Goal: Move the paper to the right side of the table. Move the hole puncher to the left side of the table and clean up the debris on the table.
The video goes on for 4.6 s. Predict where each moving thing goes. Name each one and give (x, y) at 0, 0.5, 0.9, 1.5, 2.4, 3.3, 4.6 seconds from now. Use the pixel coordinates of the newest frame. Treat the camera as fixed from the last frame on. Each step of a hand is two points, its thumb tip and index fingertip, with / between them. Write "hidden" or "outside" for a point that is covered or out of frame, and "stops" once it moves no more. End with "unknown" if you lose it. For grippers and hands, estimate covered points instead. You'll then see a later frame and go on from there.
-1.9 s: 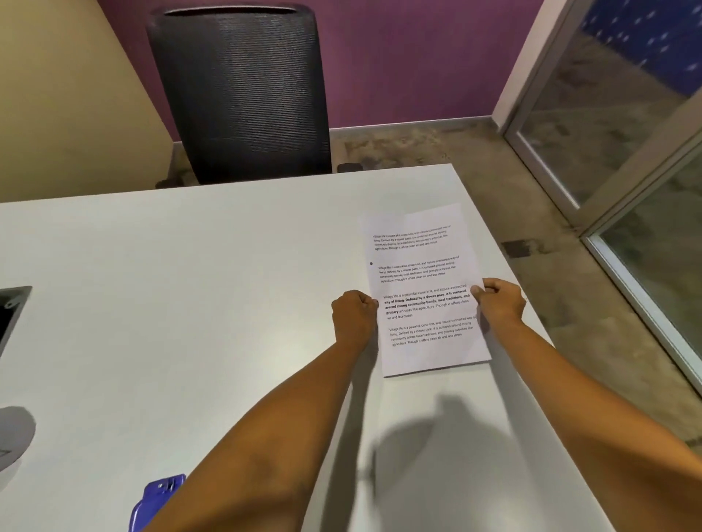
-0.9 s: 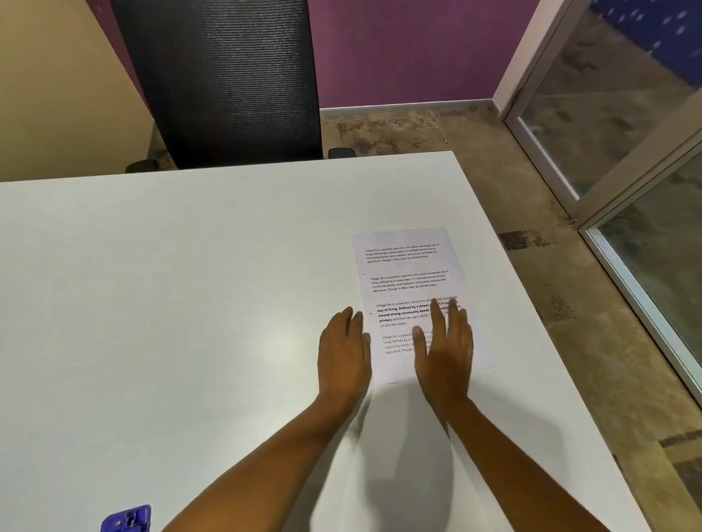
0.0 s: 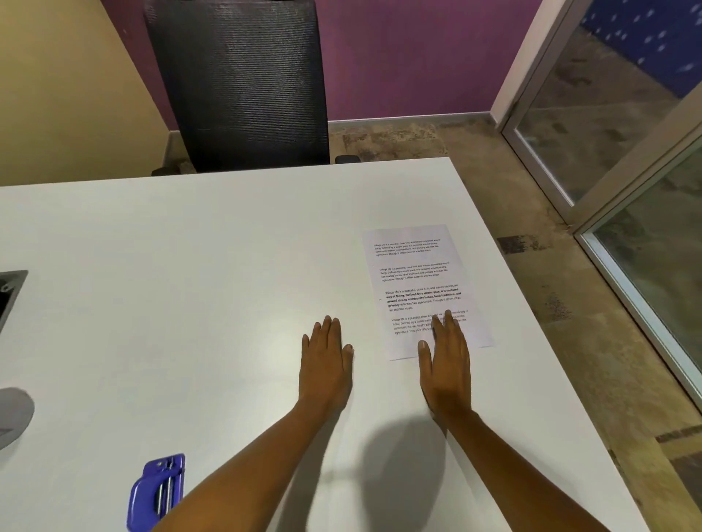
blue hole puncher: (157, 495) (157, 495) (171, 481) (170, 487) outside outside outside
left hand: (343, 346)/(333, 321) (279, 449)/(271, 416) outside/(133, 513) (138, 511)/(139, 520) outside outside outside
right hand: (424, 345)/(438, 320) (381, 445)/(389, 407) (310, 520)/(325, 467) (307, 524)/(324, 469) (305, 526)/(323, 470) (304, 528)/(321, 471) (179, 453)/(173, 458)

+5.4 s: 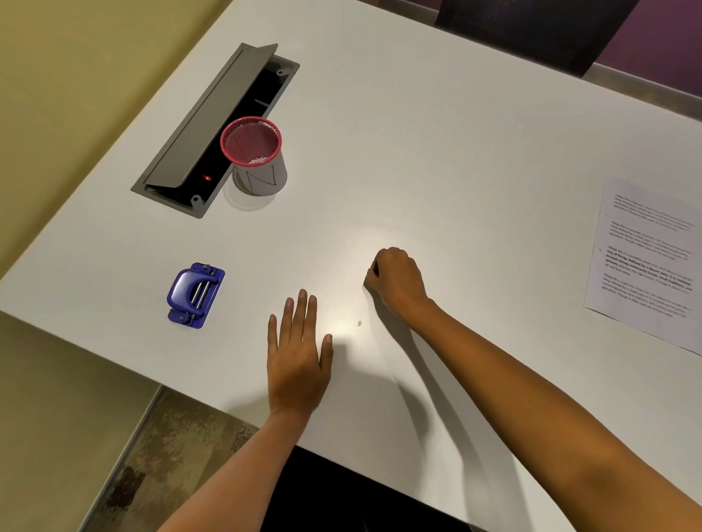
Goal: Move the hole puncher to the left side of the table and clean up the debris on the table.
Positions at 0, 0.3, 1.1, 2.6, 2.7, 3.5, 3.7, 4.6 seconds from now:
right hand: (384, 279)/(386, 278) (397, 271)/(393, 272) (386, 271)/(381, 277) (388, 279)/(388, 280) (395, 272)/(392, 274) (392, 290)/(387, 281) (399, 285)/(400, 280) (397, 287)/(389, 291)

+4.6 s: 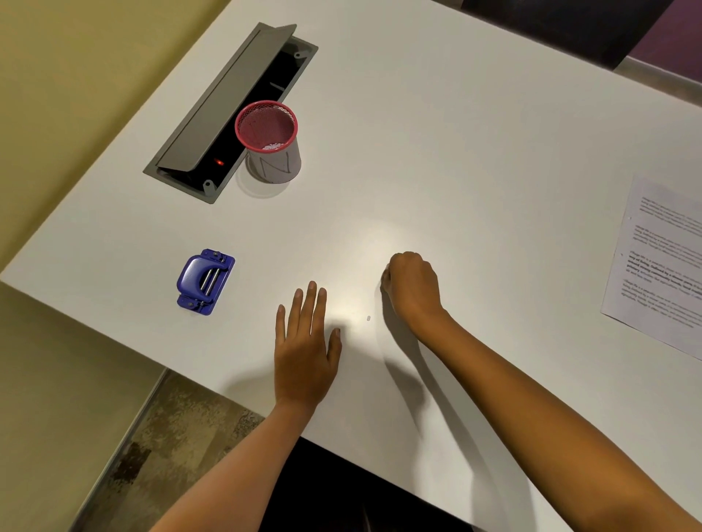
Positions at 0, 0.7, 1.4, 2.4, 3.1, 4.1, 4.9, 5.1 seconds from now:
right hand: (409, 283)/(401, 287) (403, 308)/(396, 306) (375, 313)/(374, 318) (395, 296)/(396, 300) (381, 318)/(380, 323) (389, 311)/(384, 315) (463, 317)/(454, 314) (461, 314)/(449, 313)

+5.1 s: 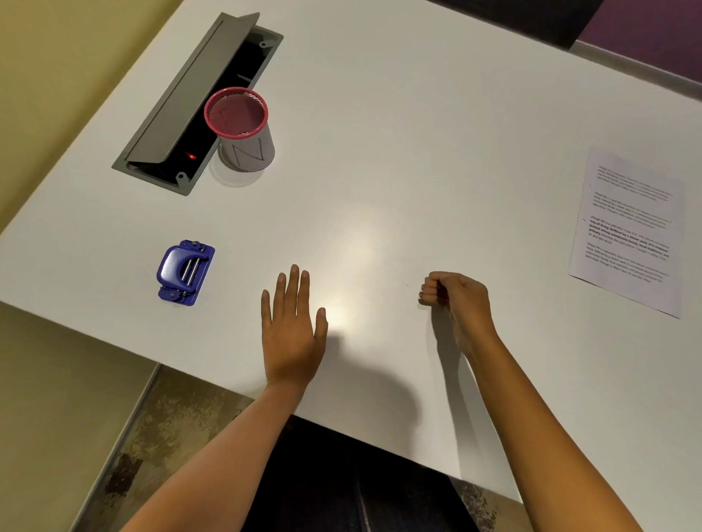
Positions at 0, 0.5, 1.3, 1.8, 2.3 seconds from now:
right hand: (439, 284)/(429, 283) (416, 286)/(412, 289) (438, 252)/(437, 248) (339, 148)/(327, 152) (235, 98)/(233, 89)

